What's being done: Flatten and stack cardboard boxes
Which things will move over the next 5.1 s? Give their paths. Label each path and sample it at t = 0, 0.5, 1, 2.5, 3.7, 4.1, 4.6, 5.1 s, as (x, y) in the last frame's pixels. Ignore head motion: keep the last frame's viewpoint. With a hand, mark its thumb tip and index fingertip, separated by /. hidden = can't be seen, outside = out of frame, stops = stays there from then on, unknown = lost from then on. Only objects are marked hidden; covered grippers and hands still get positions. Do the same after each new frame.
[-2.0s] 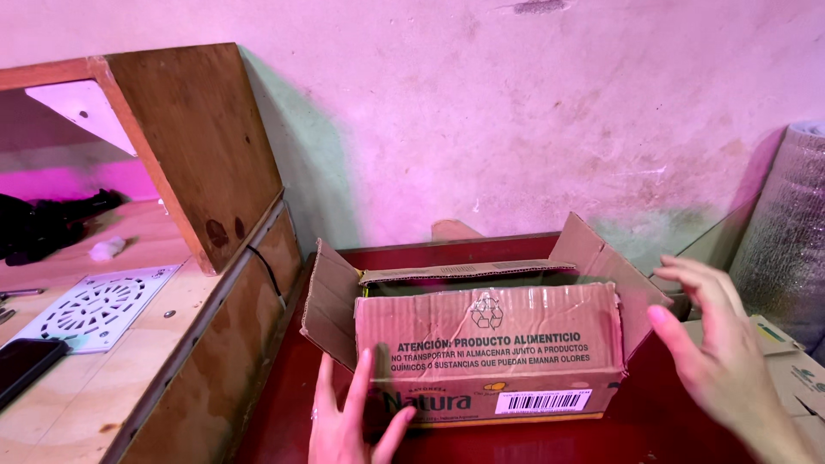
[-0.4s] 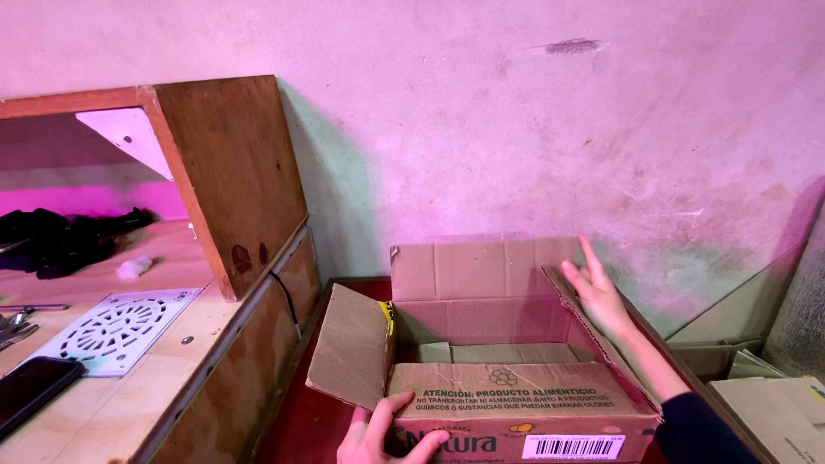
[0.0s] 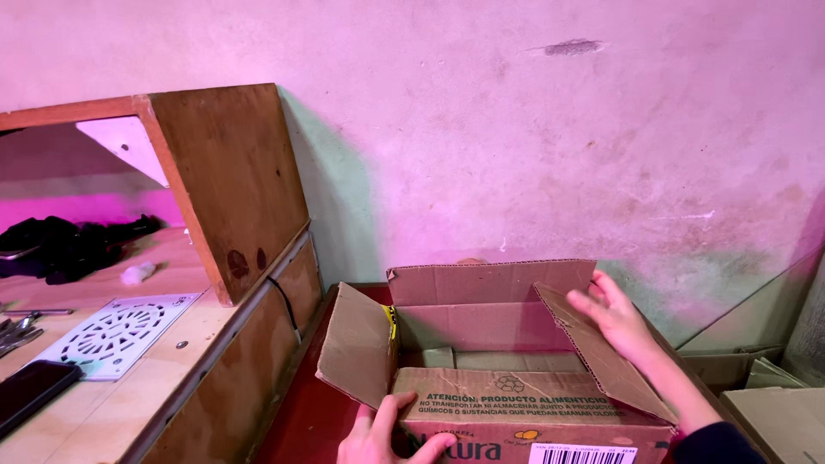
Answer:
brown Natura cardboard box: (505, 380) (495, 379) (449, 369) (466, 381) (494, 373) (491, 361) (497, 362) (687, 303)
left hand: (457, 438)/(410, 396) (391, 334)/(434, 307) (433, 365)/(433, 356) (413, 333)/(423, 340) (410, 328)/(420, 319) (406, 334)/(410, 311) (405, 353)/(400, 301) (403, 333)/(394, 306)
right hand: (581, 292)/(597, 271) (575, 319)/(538, 319) (450, 389)/(443, 352) (434, 392)/(423, 372) (588, 312)/(566, 322) (596, 308)/(569, 315) (608, 334)/(591, 309) outside/(815, 333)

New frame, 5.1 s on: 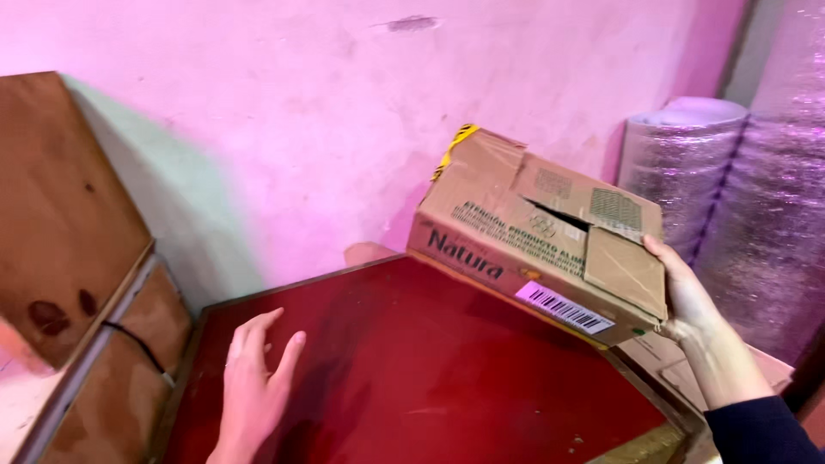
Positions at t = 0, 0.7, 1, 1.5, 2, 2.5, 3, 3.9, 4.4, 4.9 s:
brown Natura cardboard box: (539, 240) (697, 317) (694, 323) (665, 332) stops
left hand: (297, 336)/(281, 310) (308, 341)/(305, 325) (308, 343)/(304, 329) (295, 337)/(302, 361) (333, 358)/(342, 374) (133, 345)/(205, 326) (268, 319)/(282, 289) outside/(470, 447) outside outside
right hand: (644, 238)/(620, 242) (788, 331)/(800, 346) (784, 341)/(798, 362) (619, 266)/(615, 293) (438, 345)/(458, 369) (547, 243)/(502, 256) (550, 241)/(502, 256) (575, 353)/(585, 352) (581, 350)/(586, 351) (611, 348)/(600, 353)

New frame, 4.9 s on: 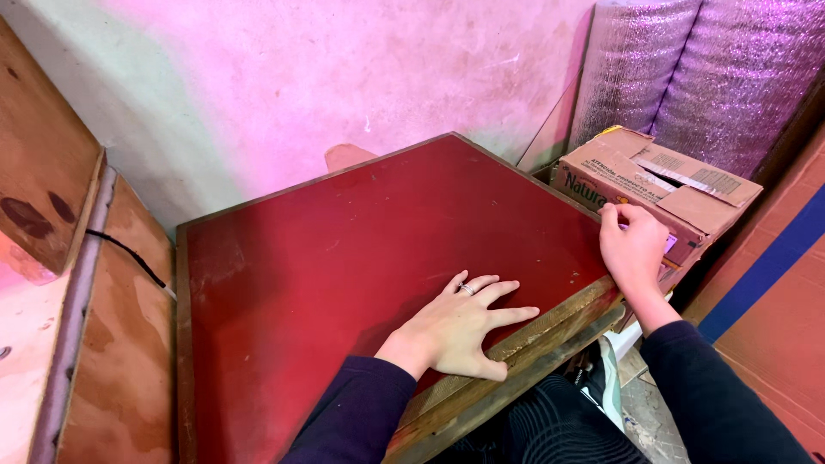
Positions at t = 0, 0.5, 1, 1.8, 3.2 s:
left hand: (503, 370)/(538, 314) (506, 372)/(535, 316) (511, 366)/(542, 314) (508, 357)/(541, 307) (517, 355)/(552, 305)
right hand: (612, 207)/(600, 216) (618, 208)/(606, 216) (625, 207)/(610, 216) (603, 204)/(598, 214) (577, 223)/(582, 216)

